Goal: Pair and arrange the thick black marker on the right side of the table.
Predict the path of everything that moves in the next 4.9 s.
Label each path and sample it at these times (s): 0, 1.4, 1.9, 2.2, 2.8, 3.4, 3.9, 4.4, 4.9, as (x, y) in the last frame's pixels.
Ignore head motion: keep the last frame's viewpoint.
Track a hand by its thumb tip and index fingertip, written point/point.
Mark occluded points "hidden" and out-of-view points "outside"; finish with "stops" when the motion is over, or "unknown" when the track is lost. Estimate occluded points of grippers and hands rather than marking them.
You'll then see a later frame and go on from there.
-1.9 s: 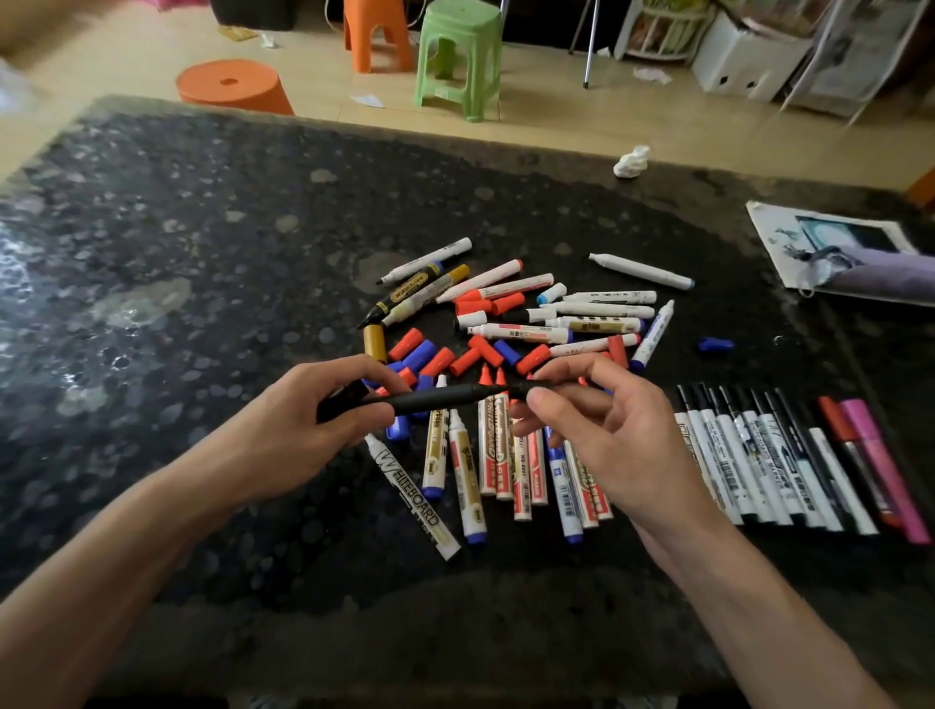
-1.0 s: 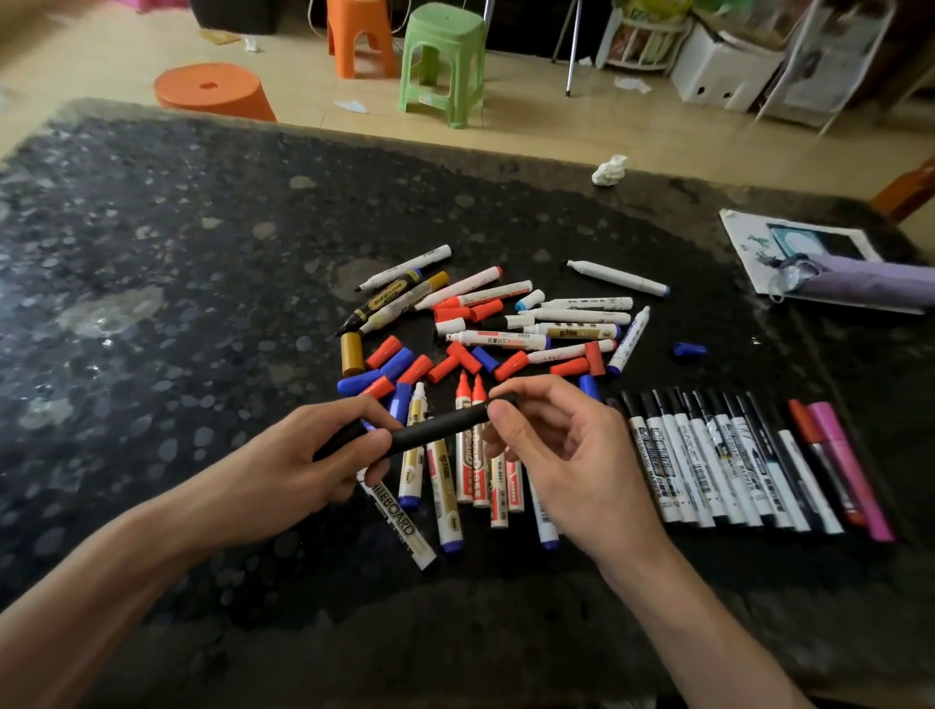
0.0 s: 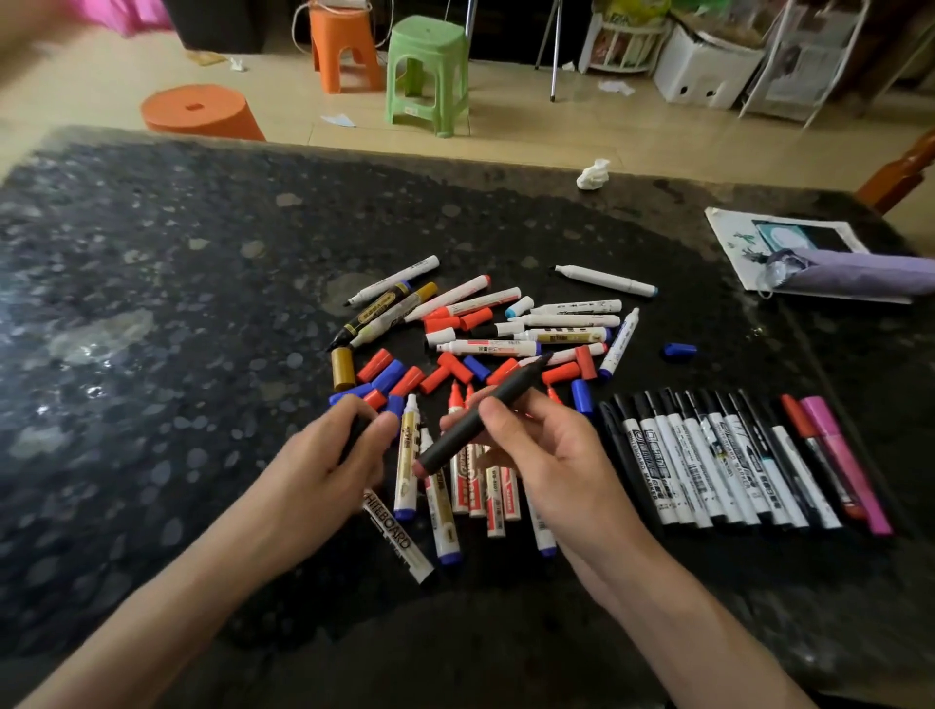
thick black marker with red end: (479, 415) (441, 436) (478, 438) (502, 462) (504, 454) (502, 446) (401, 403) (341, 366) (358, 389)
glossy black marker cap: (355, 434) (379, 432) (352, 407) (353, 417) (332, 432) (331, 467) stops
short black marker cap: (484, 330) (484, 330) (484, 330) (484, 330) (484, 330) (484, 330) (484, 330) (493, 321) (479, 358)
white whiteboard marker: (396, 535) (396, 535) (396, 535) (396, 535) (396, 535) (362, 549) (355, 555) stops
left hand: (396, 421)/(393, 449) (399, 443)/(418, 416) (369, 406)/(388, 413) (365, 435)/(396, 396) (379, 422)/(362, 405) (359, 439)/(354, 420) (410, 400)/(435, 411) (347, 367)/(356, 366) (364, 387)/(381, 378)
right hand: (490, 406)/(467, 405) (476, 448)/(451, 405) (486, 448)/(474, 406) (487, 463)/(493, 429) (497, 428)/(500, 416) (495, 431)/(502, 414) (406, 430)/(400, 409) (487, 321)/(484, 309) (483, 359)/(469, 337)

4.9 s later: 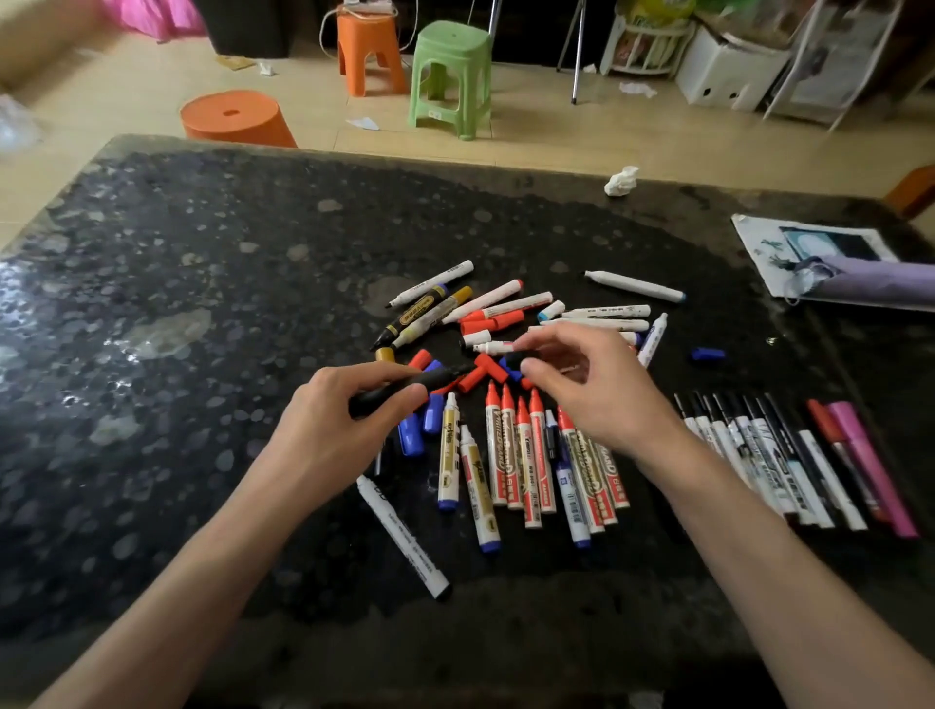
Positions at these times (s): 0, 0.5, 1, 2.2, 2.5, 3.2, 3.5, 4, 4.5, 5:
thick black marker with red end: (412, 386) (453, 406) (464, 409) (550, 385) (583, 380) (541, 409) (552, 411) (616, 359) (556, 287) (464, 401)
short black marker cap: (522, 360) (515, 394) (520, 399) (546, 440) (546, 435) (552, 430) (563, 431) (557, 419) (543, 394) (579, 411)
left hand: (417, 384)/(433, 377) (439, 405)/(454, 387) (459, 407)/(474, 390) (466, 366)/(468, 367) (498, 359)/(500, 358) (497, 361)/(499, 360) (504, 353)/(502, 346) (548, 339)/(541, 335) (519, 326)/(521, 322) (449, 391)/(447, 377)
right hand: (525, 360)/(511, 339) (519, 400)/(503, 375) (517, 409)/(506, 384) (540, 438)/(541, 424) (548, 423)/(534, 403) (552, 422)/(547, 395) (565, 428)/(560, 408) (563, 413)/(556, 398) (542, 391)/(534, 375) (569, 409)/(570, 388)

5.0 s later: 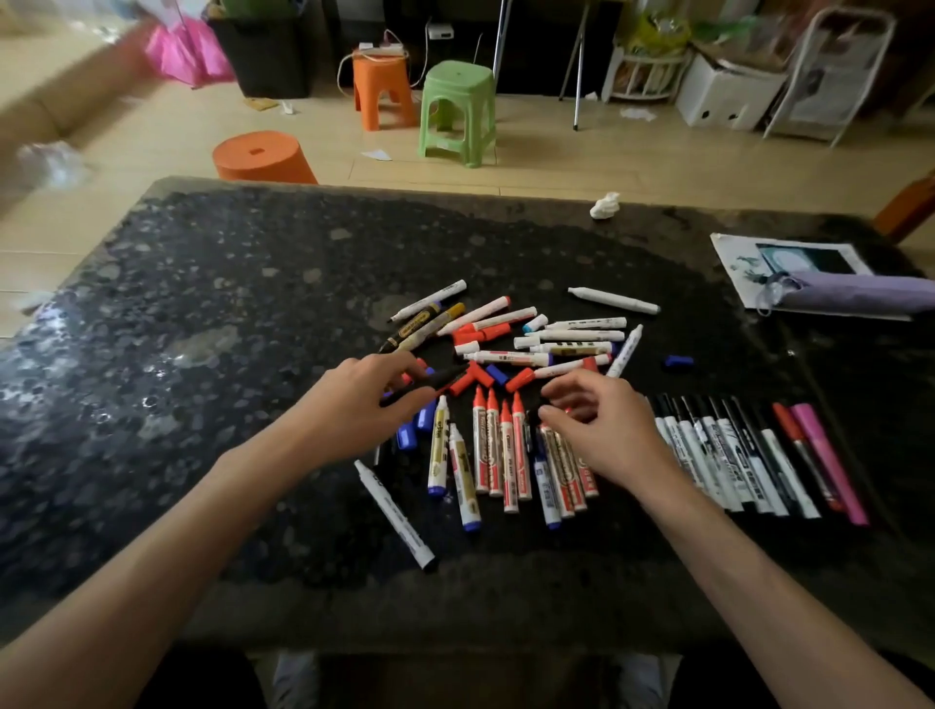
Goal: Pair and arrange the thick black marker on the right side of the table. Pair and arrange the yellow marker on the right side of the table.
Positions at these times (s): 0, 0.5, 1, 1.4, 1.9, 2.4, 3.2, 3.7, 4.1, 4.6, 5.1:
thick black marker with red end: (424, 386) (437, 381) (421, 376) (369, 394) (359, 403) (366, 399) stops
short black marker cap: (549, 409) (564, 401) (528, 396) (550, 380) stops
white marker with light blue end: (614, 300) (614, 300) (614, 300) (614, 300) (614, 300) (614, 300) (604, 297) (560, 288) (558, 358) (554, 381) (513, 393)
white cap with light blue tip: (535, 323) (535, 323) (535, 323) (535, 323) (535, 323) (525, 307) (443, 345) (448, 338) (465, 357) (473, 376) (468, 388)
left hand: (433, 391)/(433, 379) (449, 387)/(438, 377) (434, 379)/(424, 367) (397, 375)/(377, 380) (361, 373)/(347, 375) (387, 335)/(394, 331) (445, 348)/(449, 345) (452, 342)/(456, 338) (470, 361)/(478, 354) (473, 385)/(486, 370) (462, 393)/(488, 380)
right hand: (540, 407)/(540, 389) (555, 398)/(553, 378) (535, 389)/(534, 371) (558, 380)/(550, 368) (563, 321)/(565, 305) (512, 313)/(520, 291) (592, 303)/(595, 283) (556, 287)/(556, 277) (560, 342)/(531, 345) (550, 388)/(539, 368) (526, 401)/(523, 375)

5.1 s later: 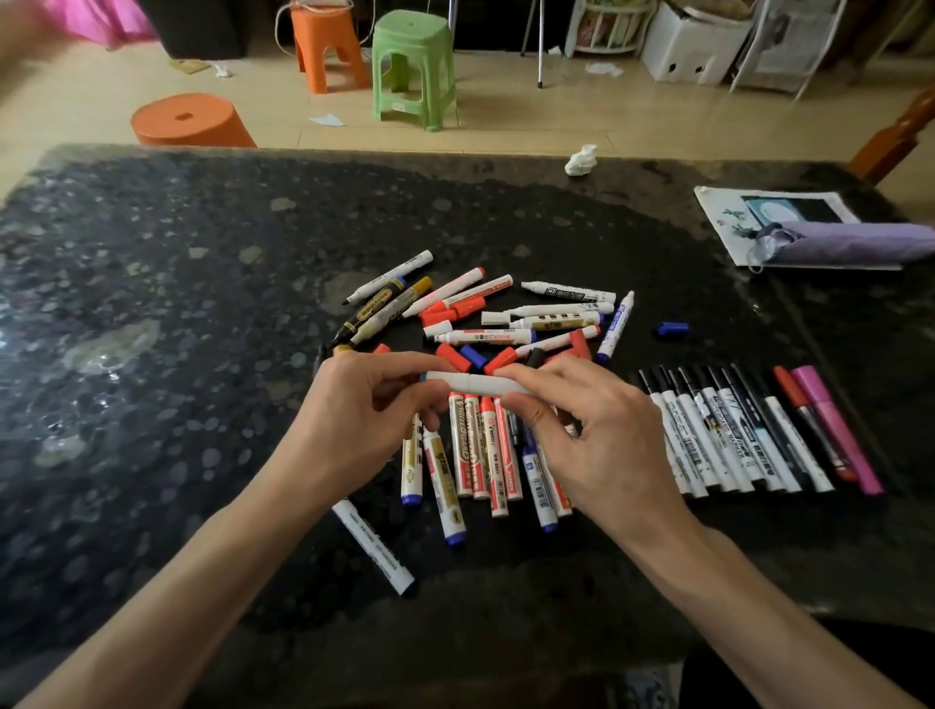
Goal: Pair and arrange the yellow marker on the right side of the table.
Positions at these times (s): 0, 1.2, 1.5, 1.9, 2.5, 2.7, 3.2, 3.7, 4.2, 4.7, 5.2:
white marker with light blue end: (497, 386) (850, 433) (824, 453) (821, 450) stops
white cap with light blue tip: (440, 380) (811, 371) (781, 390) stops
yellow marker: (392, 310) (392, 310) (392, 310) (392, 310) (392, 310) (392, 310) (377, 322) (422, 271) (530, 334) (521, 362) (498, 377)
yellow marker cap: (343, 349) (343, 349) (343, 349) (343, 349) (343, 349) (343, 349) (343, 349) (346, 367) (348, 357) (402, 366) (400, 373)
left hand: (434, 385)/(464, 368) (582, 426)/(606, 399) (611, 415)/(638, 393) (512, 395)/(542, 391) (304, 366)/(327, 351) (309, 342)/(327, 328) (268, 318)/(287, 301) (359, 367)/(372, 342) (365, 367)/(354, 354) (408, 367)/(392, 356) (424, 387)/(426, 368)
right hand: (511, 390)/(506, 358) (833, 404)/(844, 408) (807, 418)/(816, 417) (728, 382)/(725, 370) (532, 376)/(526, 357) (439, 352)/(435, 327) (382, 318)/(368, 307) (428, 282)/(423, 266) (529, 350)/(522, 328) (516, 370)/(502, 338) (509, 387)/(479, 347)

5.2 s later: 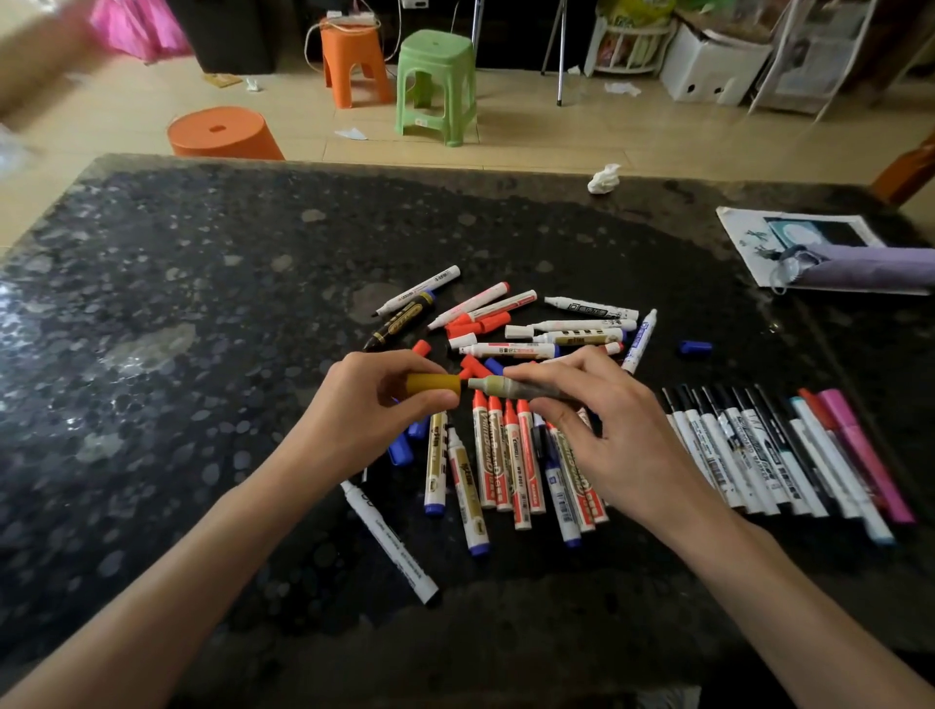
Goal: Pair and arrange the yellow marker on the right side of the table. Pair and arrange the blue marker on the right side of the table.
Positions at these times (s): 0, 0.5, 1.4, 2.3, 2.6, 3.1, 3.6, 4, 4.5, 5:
yellow marker: (529, 390) (520, 406) (683, 427) (906, 473) (905, 466) (926, 474) stops
yellow marker cap: (432, 383) (460, 402) (613, 406) (876, 419) (876, 421) (898, 422) stops
thin black marker cap: (539, 441) (539, 441) (539, 441) (539, 441) (539, 441) (539, 441) (539, 441) (539, 441) (542, 431) (517, 395)
left hand: (455, 398)/(455, 379) (487, 414)/(491, 392) (627, 428)/(620, 390) (762, 390)/(761, 370) (774, 407)/(772, 386) (614, 374)/(626, 351) (444, 355)/(464, 332) (403, 352)/(417, 331) (381, 345)/(398, 324) (375, 329)/(387, 319)
right hand: (537, 400)/(509, 360) (519, 411)/(501, 378) (651, 432)/(640, 401) (886, 444)/(884, 445) (880, 444)/(888, 435) (755, 382)/(761, 358) (652, 365)/(654, 345) (567, 394)/(567, 374) (536, 447)/(537, 409) (504, 414)/(509, 379)

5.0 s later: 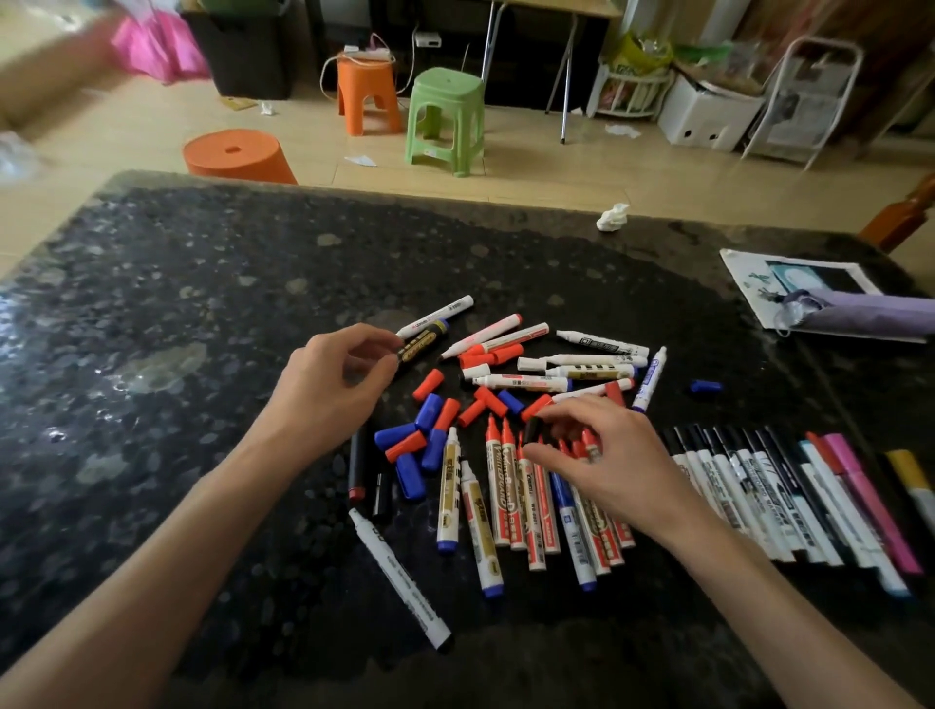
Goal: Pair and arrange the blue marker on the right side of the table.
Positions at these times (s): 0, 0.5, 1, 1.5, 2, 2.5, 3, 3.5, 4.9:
thin white marker with black tip: (435, 317) (435, 317) (446, 290) (550, 416) (542, 432) (539, 440) (673, 482) (706, 472) hidden
thin black marker cap: (533, 430) (352, 351) (349, 345) (453, 403) (467, 428) (476, 434) (635, 428) (680, 428) hidden
left hand: (394, 358)/(406, 348) (367, 349)/(369, 350) (353, 348)/(358, 330) (452, 415)/(459, 404) (467, 437)/(487, 422) (465, 441)/(495, 421) (516, 456)/(537, 408) (507, 449)/(529, 422) (488, 422)/(519, 396)
right hand: (521, 450)/(526, 413) (465, 323)/(448, 296) (470, 294)/(465, 286) (589, 431)/(562, 410) (578, 439)/(545, 415) (599, 455)/(557, 415) (659, 467)/(665, 452) (693, 459)/(712, 463) (670, 408)/(677, 392)

